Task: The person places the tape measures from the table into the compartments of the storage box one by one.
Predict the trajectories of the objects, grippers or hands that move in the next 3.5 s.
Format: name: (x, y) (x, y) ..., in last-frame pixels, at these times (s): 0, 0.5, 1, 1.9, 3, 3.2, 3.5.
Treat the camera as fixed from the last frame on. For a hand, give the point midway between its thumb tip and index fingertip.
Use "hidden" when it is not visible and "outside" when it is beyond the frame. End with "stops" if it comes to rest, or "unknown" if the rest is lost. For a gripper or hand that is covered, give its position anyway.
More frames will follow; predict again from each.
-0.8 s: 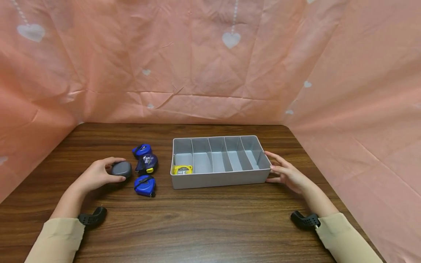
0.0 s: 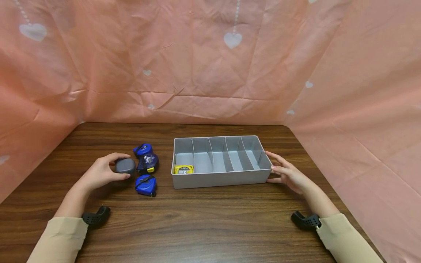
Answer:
dark gray tape measure: (125, 166) (129, 164) (132, 164) (139, 161) (161, 152) (165, 152) (174, 151)
left hand: (134, 166) (138, 165) (141, 164) (149, 162) (171, 154) (175, 153) (183, 152)

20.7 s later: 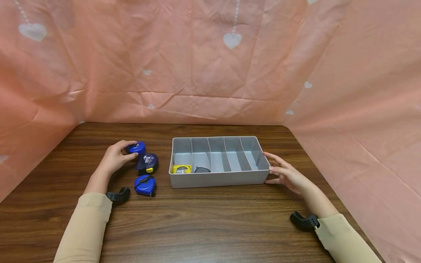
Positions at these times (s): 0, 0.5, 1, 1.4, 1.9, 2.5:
blue tape measure: (137, 148) (139, 145) (141, 141) (143, 140) (145, 139) (150, 137)
left hand: (142, 148) (145, 145) (146, 142) (148, 140) (150, 139) (155, 138)

